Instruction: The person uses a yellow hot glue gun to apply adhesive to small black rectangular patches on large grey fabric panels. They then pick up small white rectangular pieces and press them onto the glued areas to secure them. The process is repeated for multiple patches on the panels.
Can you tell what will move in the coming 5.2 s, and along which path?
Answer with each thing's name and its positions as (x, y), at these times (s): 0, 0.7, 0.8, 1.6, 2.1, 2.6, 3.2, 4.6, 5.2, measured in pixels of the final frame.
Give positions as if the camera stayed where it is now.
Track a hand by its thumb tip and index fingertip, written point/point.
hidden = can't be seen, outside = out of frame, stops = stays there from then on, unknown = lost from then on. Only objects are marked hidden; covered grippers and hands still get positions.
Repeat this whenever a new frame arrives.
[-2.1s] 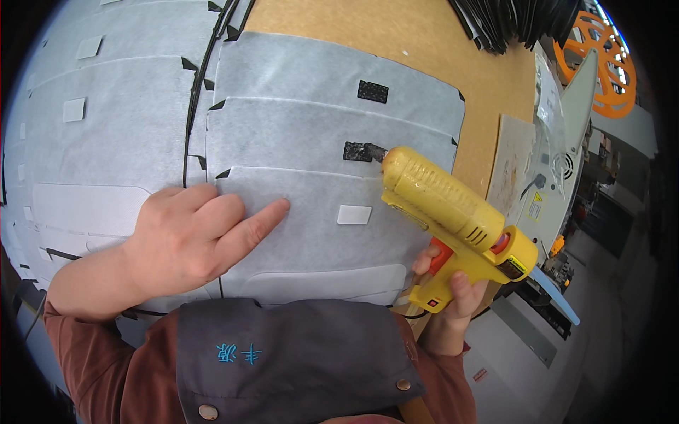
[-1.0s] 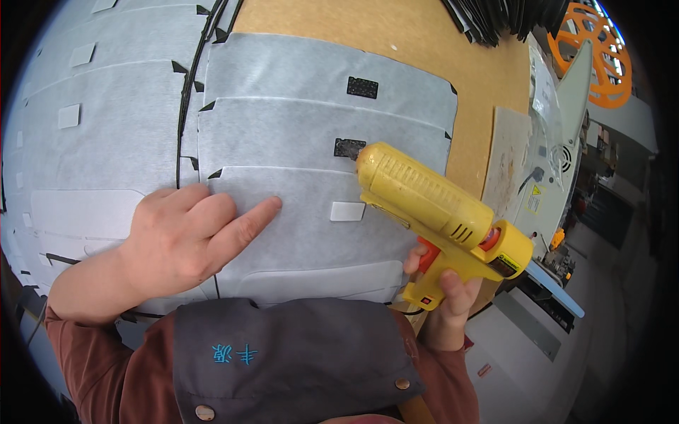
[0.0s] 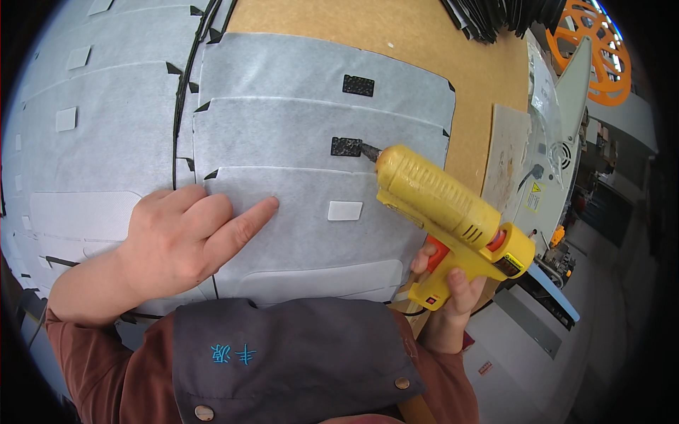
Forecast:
yellow hot glue gun: (452, 219) (449, 225) (447, 226) (501, 193) (502, 210) stops
small white rectangular piece: hidden hidden hidden hidden (270, 288) (310, 312) (333, 148) (349, 144) (363, 159)
bunch of white rectangular pieces: hidden hidden hidden hidden (239, 289) (282, 296) hidden hidden hidden
left hand: (222, 230)/(265, 201) (226, 229)/(264, 201) (222, 229)/(265, 200) (236, 214)/(266, 191) (252, 319)/(280, 204) (281, 320)/(338, 227) (303, 141)/(315, 117) (295, 158)/(336, 142) (304, 153)/(324, 135)
right hand: (454, 272)/(448, 223) (452, 277)/(444, 228) (451, 276)/(444, 228) (511, 214)/(493, 202) (491, 236)/(489, 238) (327, 297)/(332, 297) (342, 144)/(357, 148) (350, 190)/(362, 144) (413, 117)/(451, 100)

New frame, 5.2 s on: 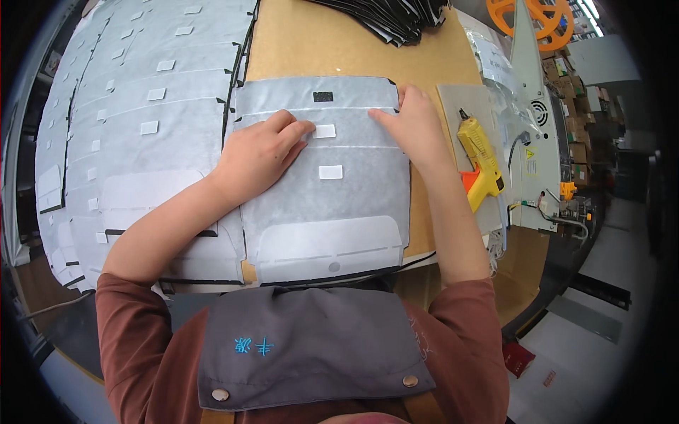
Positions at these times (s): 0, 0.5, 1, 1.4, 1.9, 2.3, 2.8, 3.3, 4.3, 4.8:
yellow hot glue gun: (483, 167) (483, 167) (483, 167) (483, 167) (479, 159) (479, 163) (502, 166) (633, 203) (427, 140) (422, 138)
left hand: (300, 144)/(309, 130) (276, 192)/(290, 174) (278, 211)/(297, 189) (295, 222)/(304, 206) (296, 253)/(287, 249) (287, 257)/(290, 254) (287, 258)/(293, 265) (305, 308)/(295, 295) (256, 180)/(271, 161) (255, 184)/(269, 164)
right hand: (375, 114)/(402, 95) (396, 144)/(423, 118) (344, 171)/(371, 127) (404, 178)/(413, 151) (479, 185)/(484, 205) (470, 177)/(469, 168) (492, 186)/(487, 177) (624, 222)/(630, 182) (442, 173)/(426, 138) (429, 175)/(422, 136)

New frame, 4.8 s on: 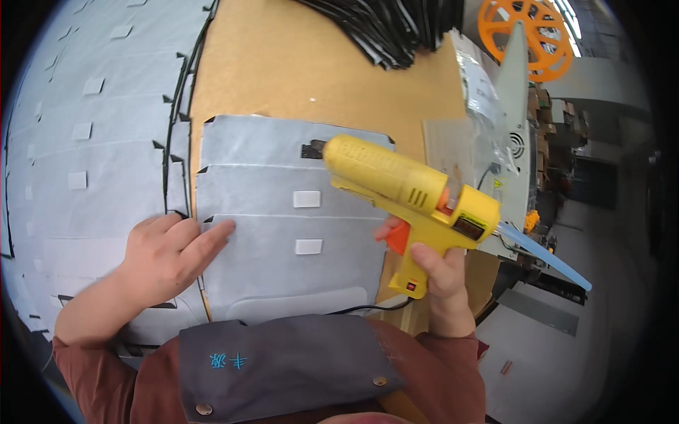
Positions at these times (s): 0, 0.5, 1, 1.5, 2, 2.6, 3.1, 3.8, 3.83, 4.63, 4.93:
yellow hot glue gun: (412, 207) (400, 220) (427, 209) (475, 133) (418, 201) (408, 196) (407, 200) (405, 196) (406, 196) (415, 203) (410, 196)
left hand: (211, 244)/(226, 225) (484, 337)/(516, 313) (391, 293)/(439, 270) (226, 199)/(238, 184) (226, 202)/(239, 169) stops
right hand: (414, 250)/(409, 198) (386, 264)/(389, 201) (427, 257)/(420, 205) (483, 168)/(454, 137) (427, 243)/(414, 196) (415, 238)/(404, 194) (417, 240)/(404, 196) (416, 234)/(404, 191) (417, 234)/(404, 191) (424, 238)/(409, 202) (421, 235)/(405, 196)

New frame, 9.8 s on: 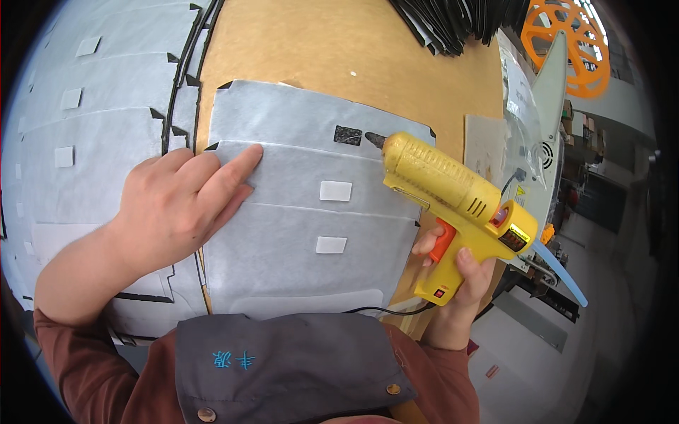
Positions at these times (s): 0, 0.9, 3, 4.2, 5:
yellow hot glue gun: (458, 208) (452, 210) (441, 210) (503, 214) (513, 274)
left hand: (229, 188)/(257, 148) (227, 188)/(259, 147) (227, 189)/(259, 147) (233, 182)/(264, 139) (271, 355)/(305, 249)
right hand: (461, 253)/(449, 207) (455, 251)/(443, 206) (444, 251)/(433, 205) (506, 219)/(493, 204) (422, 294)/(438, 287)

